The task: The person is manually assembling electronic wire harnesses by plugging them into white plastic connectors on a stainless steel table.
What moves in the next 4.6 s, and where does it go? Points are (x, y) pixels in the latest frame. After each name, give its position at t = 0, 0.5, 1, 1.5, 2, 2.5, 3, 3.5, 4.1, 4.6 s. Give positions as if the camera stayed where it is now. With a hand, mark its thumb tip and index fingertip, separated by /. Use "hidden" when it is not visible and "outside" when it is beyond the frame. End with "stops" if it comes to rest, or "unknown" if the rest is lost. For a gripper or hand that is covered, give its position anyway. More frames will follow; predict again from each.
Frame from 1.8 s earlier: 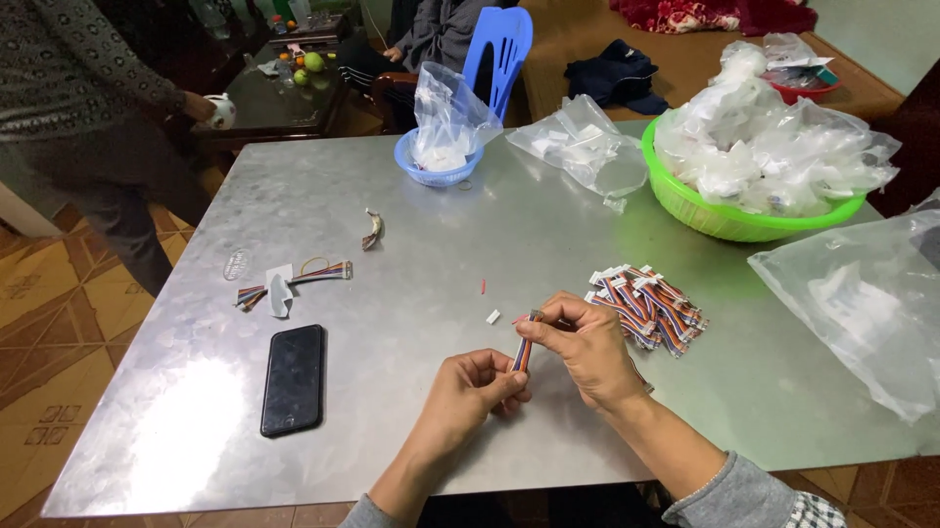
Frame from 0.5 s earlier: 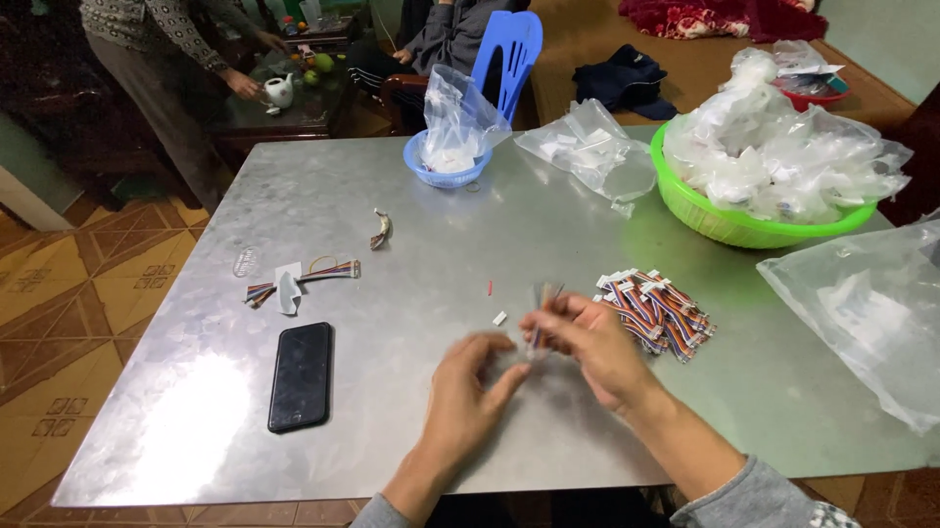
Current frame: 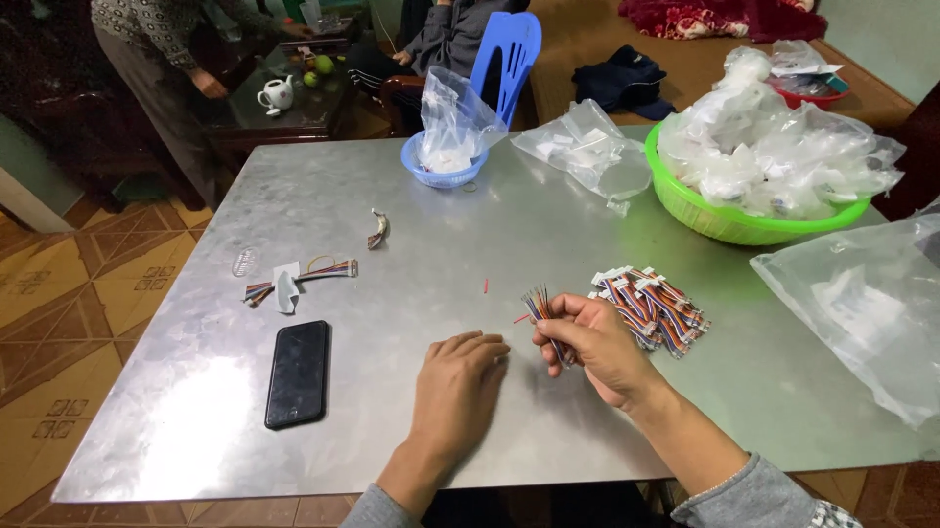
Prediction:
multicolored wire harness: (546, 320) (537, 328) (528, 330) (524, 332) (524, 329) (524, 332) (519, 336) (520, 331) stops
small white plastic connector: (497, 323) (500, 332) (503, 340) stops
left hand: (502, 365)/(508, 352) (489, 355)/(486, 355) (499, 344)/(498, 335) (501, 341)/(503, 337) (495, 335)/(504, 325) (498, 340)/(506, 320) (503, 349)/(506, 327) (496, 346)/(501, 330) (500, 341)/(504, 344) (499, 347)/(507, 327)
right hand: (534, 324)/(537, 324) (529, 340)/(537, 340) (518, 345)/(520, 340) (511, 348)/(512, 342) (517, 344)/(516, 340) (518, 346)/(516, 344) (504, 353)/(510, 349) (511, 341)/(514, 342) (513, 348)/(515, 342) (524, 349)/(526, 347)

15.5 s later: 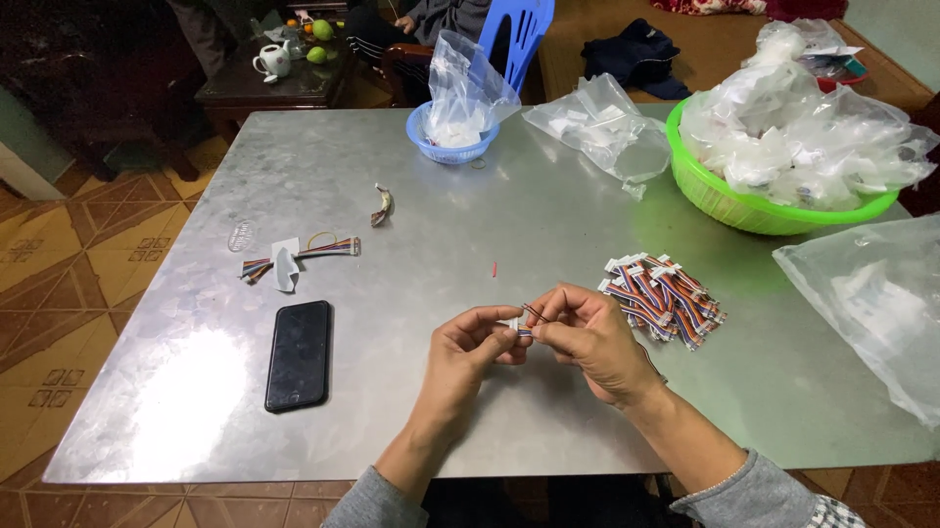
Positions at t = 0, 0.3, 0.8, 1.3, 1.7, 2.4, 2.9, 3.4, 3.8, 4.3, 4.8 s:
right hand: (535, 331)/(548, 334) (528, 332)/(543, 336) (526, 331)/(535, 329) (531, 328)/(539, 331) (536, 329)/(546, 334) (528, 332)/(539, 338) (526, 320)/(530, 326) (538, 330)/(539, 337) stops

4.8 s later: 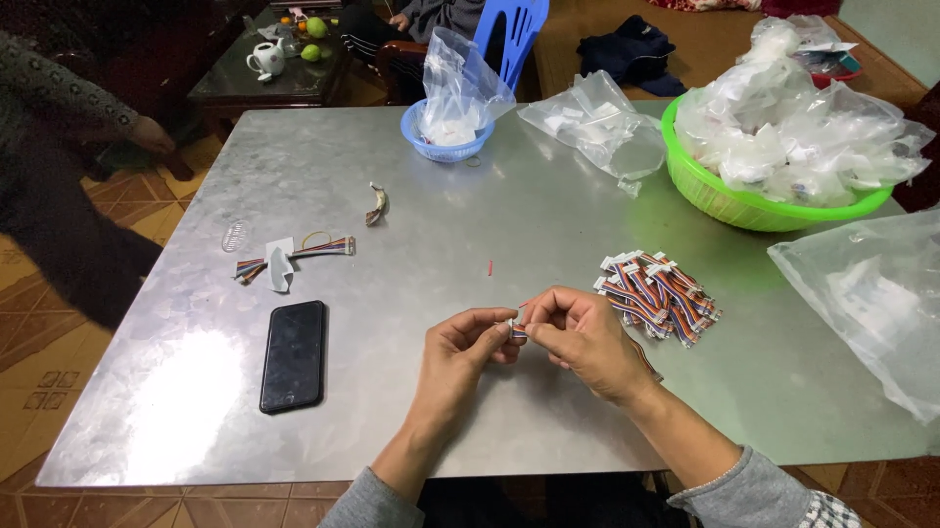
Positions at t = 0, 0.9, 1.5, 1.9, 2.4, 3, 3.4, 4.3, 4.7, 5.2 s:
multicolored wire harness: (521, 331) (520, 333) (515, 329) (512, 333) (662, 272) hidden hidden hidden hidden hidden
pile of multicolored wire harnesses: (656, 295) (656, 295) (656, 295) (656, 295) (648, 294) (576, 298) (536, 307) (520, 313) (518, 309) (519, 303)
multicolored wire harness: (645, 361) (645, 361) (645, 361) (645, 361) (645, 361) (625, 363) (576, 357) hidden hidden hidden
left hand: (507, 326)/(517, 316) (505, 326)/(516, 318) (503, 325)/(510, 311) (498, 328)/(508, 313) (492, 323)/(499, 316) (476, 321)/(477, 293) (486, 329)/(490, 300) (496, 332)/(494, 290) (498, 330)/(492, 286) (501, 344)/(503, 295)
right hand: (528, 329)/(535, 336) (527, 331)/(534, 337) (516, 324)/(521, 327) (510, 331)/(521, 342) (628, 280)/(644, 262) (572, 344)/(566, 270) (542, 325)/(549, 261) (532, 321)/(526, 290) (530, 313)/(518, 283) (531, 341)/(528, 297)

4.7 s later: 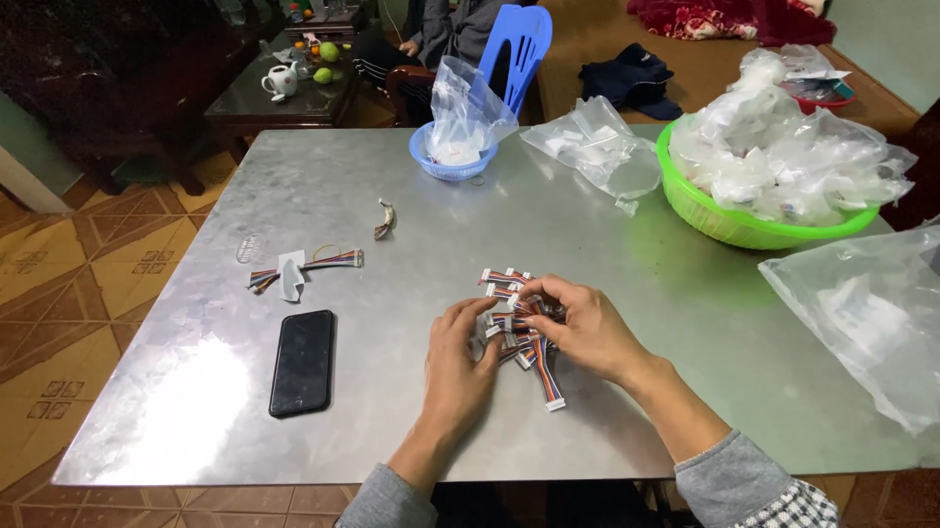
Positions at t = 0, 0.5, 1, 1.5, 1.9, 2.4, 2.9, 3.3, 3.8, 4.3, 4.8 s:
multicolored wire harness: hidden hidden hidden hidden hidden hidden (526, 309) (557, 291) (536, 302) stops
left hand: (500, 342)/(495, 299) (503, 356)/(506, 309) (502, 342)/(491, 301) (491, 322)/(500, 306) (476, 329)/(493, 311) (508, 346)/(505, 317) (505, 348)/(504, 323) (498, 328)/(492, 291) (508, 321)/(507, 308) (516, 323)/(512, 305) (500, 316)/(507, 306)
right hand: (531, 326)/(519, 297) (532, 354)/(530, 311) (534, 328)/(523, 317) (530, 328)/(507, 314) (536, 312)/(517, 297) (536, 312)/(530, 274) (550, 336)/(553, 323) (544, 296)/(544, 291) (524, 313)/(525, 302) (524, 316)/(530, 302) (526, 315)/(533, 303)

